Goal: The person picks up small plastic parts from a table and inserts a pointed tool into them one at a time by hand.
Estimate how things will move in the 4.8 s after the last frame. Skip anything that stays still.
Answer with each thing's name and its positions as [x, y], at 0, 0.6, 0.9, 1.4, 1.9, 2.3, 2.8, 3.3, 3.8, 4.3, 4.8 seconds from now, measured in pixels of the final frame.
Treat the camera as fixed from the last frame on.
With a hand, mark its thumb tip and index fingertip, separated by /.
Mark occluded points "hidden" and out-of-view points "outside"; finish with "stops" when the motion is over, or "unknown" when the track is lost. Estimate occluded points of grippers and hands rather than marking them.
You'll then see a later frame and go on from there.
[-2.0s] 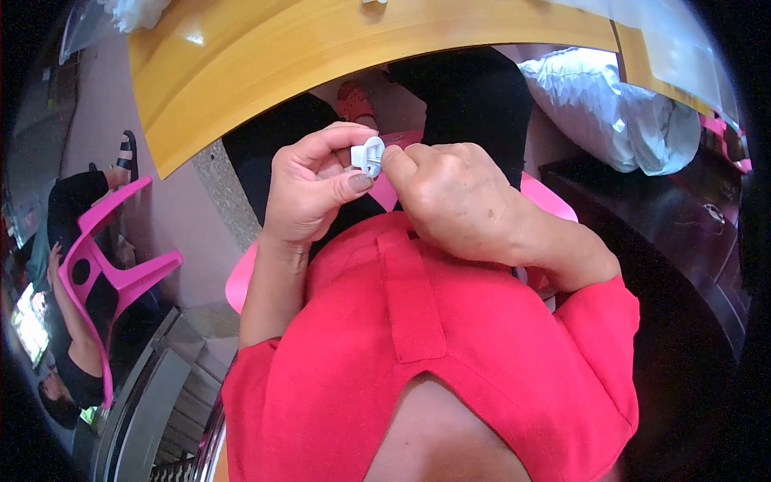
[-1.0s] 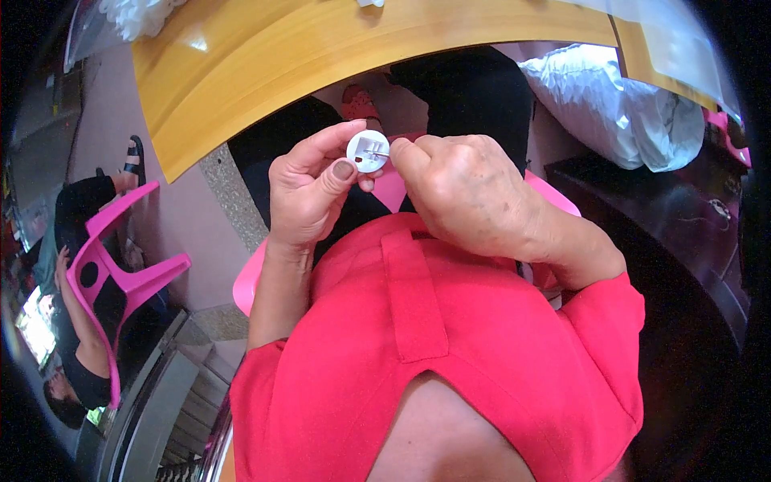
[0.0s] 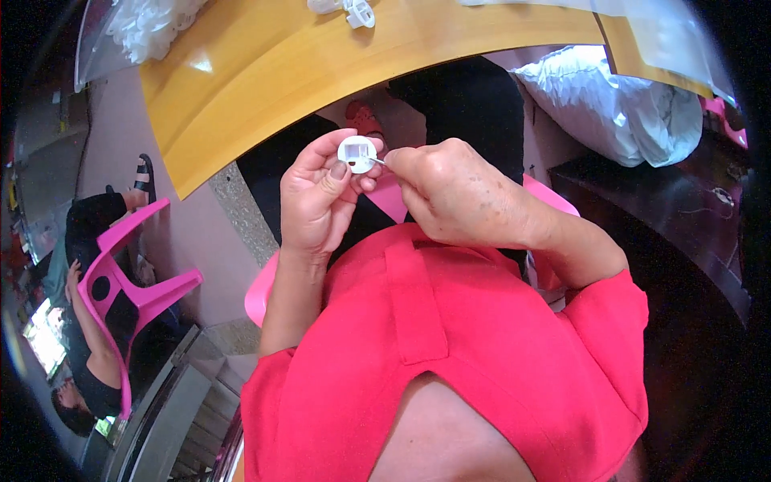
pointed metal tool: [378, 161] [379, 154] [390, 125] [377, 130] [400, 92] [377, 128] [365, 166] [365, 166] [366, 148] stops
small round white plastic part: [323, 5] [323, 5] [323, 5] [322, 2] [383, 127] [346, 153] [344, 165] [346, 164] [347, 153] [351, 153] [356, 153]
right hand: [412, 185]/[409, 177] [413, 178]/[411, 171] [413, 155]/[421, 155] [407, 162]/[413, 154] [396, 125]/[391, 125] [394, 154]/[368, 133] [389, 195]/[361, 153] [397, 192]/[358, 160] [406, 172]/[363, 142] [420, 178]/[379, 138] [411, 181]/[384, 140]

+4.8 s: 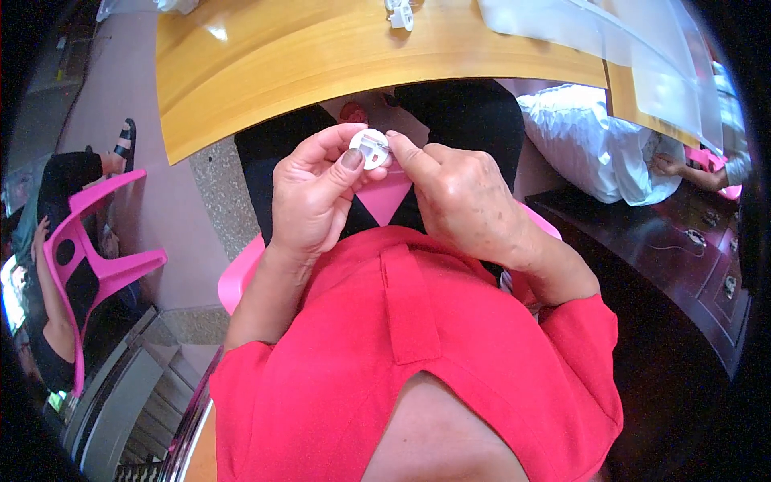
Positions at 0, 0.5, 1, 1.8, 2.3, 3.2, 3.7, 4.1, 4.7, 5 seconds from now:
pointed metal tool: [387, 148] [387, 167] [391, 167] [390, 175] [381, 154] [377, 163] [386, 183] [385, 171] [379, 178] [377, 183]
small round white plastic part: [369, 148] [376, 168] [378, 166] [383, 177] [362, 157] [361, 157] [379, 176] [373, 165] [370, 170] [371, 174]
left hand: [356, 153]/[363, 126] [371, 180]/[376, 152] [363, 168]/[376, 145] [376, 189]/[383, 160] [352, 165]/[360, 132] [361, 172]/[357, 134] [383, 186]/[382, 157] [365, 163]/[375, 148] [349, 154]/[379, 148] [353, 157]/[379, 153]
right hand: [420, 183]/[403, 140] [423, 196]/[408, 161] [412, 192]/[422, 177] [424, 205]/[410, 190] [404, 176]/[384, 170] [390, 191]/[392, 185] [412, 204]/[415, 186] [418, 201]/[415, 184] [408, 203]/[402, 172] [400, 202]/[413, 192]

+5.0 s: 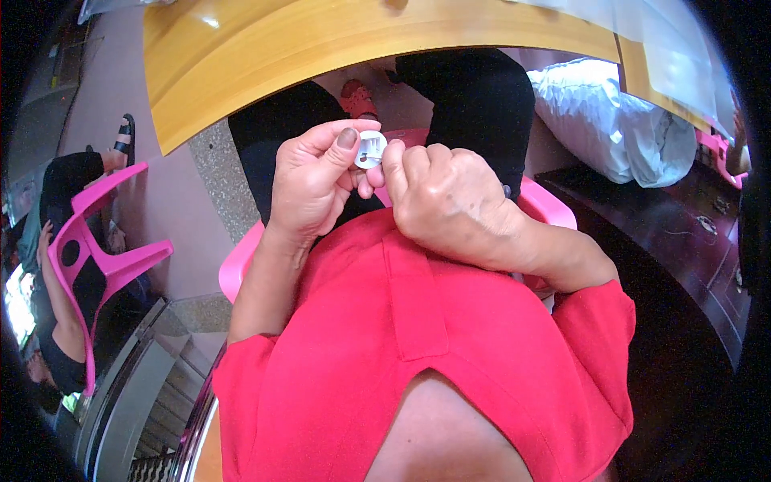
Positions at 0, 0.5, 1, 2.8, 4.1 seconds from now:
pointed metal tool: [377, 159] [381, 164] [386, 131] [384, 120] [401, 90]
small round white plastic part: outside outside outside outside [376, 108]
left hand: [349, 132]/[378, 127] [367, 144]/[384, 138] [334, 120]/[364, 113] unknown
right hand: [403, 180]/[417, 168] [409, 189]/[418, 180] [429, 162]/[412, 133] [429, 155]/[416, 126] [431, 125]/[408, 89]

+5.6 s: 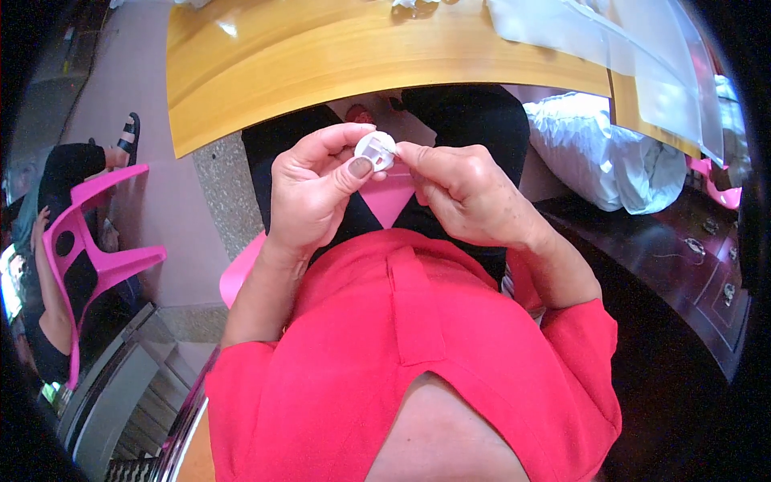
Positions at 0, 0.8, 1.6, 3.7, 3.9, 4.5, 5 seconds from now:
right hand: [424, 180]/[391, 149] [435, 182]/[413, 147] [431, 188]/[412, 149] [414, 173]/[398, 170] [413, 174]/[399, 168] [401, 187]/[407, 177] [409, 196]/[407, 170]

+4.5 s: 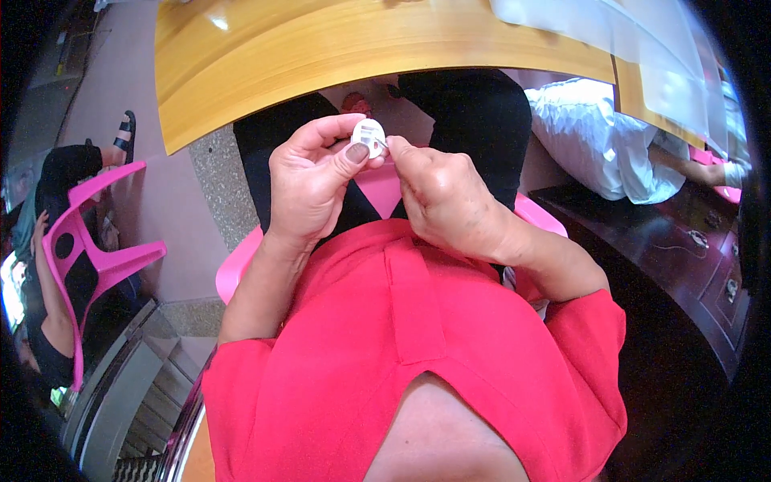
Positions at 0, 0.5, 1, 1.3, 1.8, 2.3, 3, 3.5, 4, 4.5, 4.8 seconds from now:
pointed metal tool: [383, 145] [382, 147] [389, 140] [384, 143] [382, 149] [390, 169] [404, 134] [389, 142] [392, 149] [387, 155] [389, 166]
small round white plastic part: [369, 137] [370, 140] [367, 135] [370, 136] [369, 138] [384, 159] [375, 148] [366, 143] [369, 147] [374, 146] [373, 158]
left hand: [363, 148]/[363, 119] [366, 154]/[364, 119] [360, 150]/[360, 115] [366, 150]/[362, 116] [362, 151]/[360, 119] [386, 166]/[388, 148] [358, 152]/[372, 122] [346, 140]/[366, 119] [359, 151]/[368, 122] [376, 155]/[378, 128] [378, 162]/[381, 142]
right hand: [397, 176]/[403, 166] [406, 186]/[404, 158] [407, 167]/[386, 139] [400, 171]/[402, 160] [401, 179]/[398, 141] [417, 189]/[416, 158] [436, 155]/[432, 140] [422, 164]/[407, 142] [426, 173]/[412, 145] [423, 183]/[415, 156] [413, 184]/[418, 172]

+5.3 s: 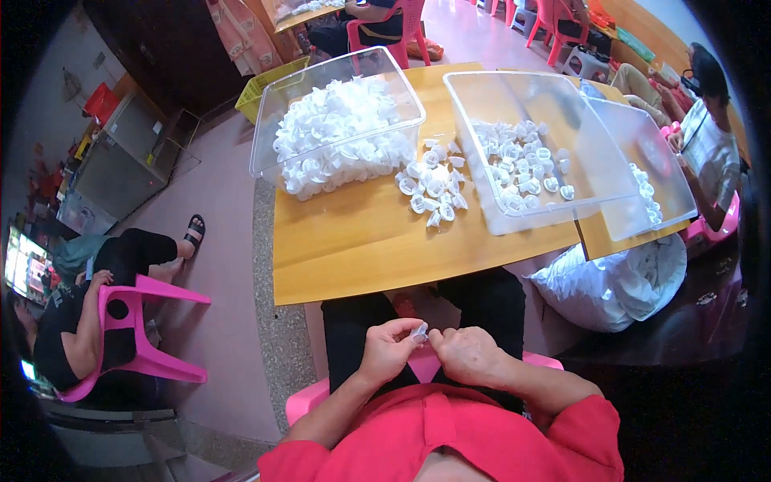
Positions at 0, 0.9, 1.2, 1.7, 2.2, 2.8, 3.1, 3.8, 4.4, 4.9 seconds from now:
pointed metal tool: [425, 336] [427, 320] [428, 326] [428, 325] [425, 335] [429, 339] [430, 343] [424, 326] [419, 319] [460, 304]
small round white plastic part: [419, 331] [395, 316] [400, 326] [402, 332] [411, 327] [425, 335] [426, 338] [316, 169] hidden hidden
left hand: [424, 333]/[425, 326] [375, 301]/[401, 301] [381, 307]/[408, 313] [386, 317]/[408, 318] [397, 319]/[414, 313] [417, 330]/[425, 321] [424, 332]/[428, 323] [326, 177]/[313, 159] [337, 326]/[331, 312] [339, 389]/[334, 370]
right hand: [445, 353]/[446, 342] [442, 332]/[438, 318] [446, 332]/[437, 321] [446, 332]/[435, 317] [441, 349]/[434, 331] [451, 354]/[443, 340] [455, 356]/[447, 345] [447, 343]/[448, 335] [439, 335]/[439, 327] [476, 320]/[480, 315]

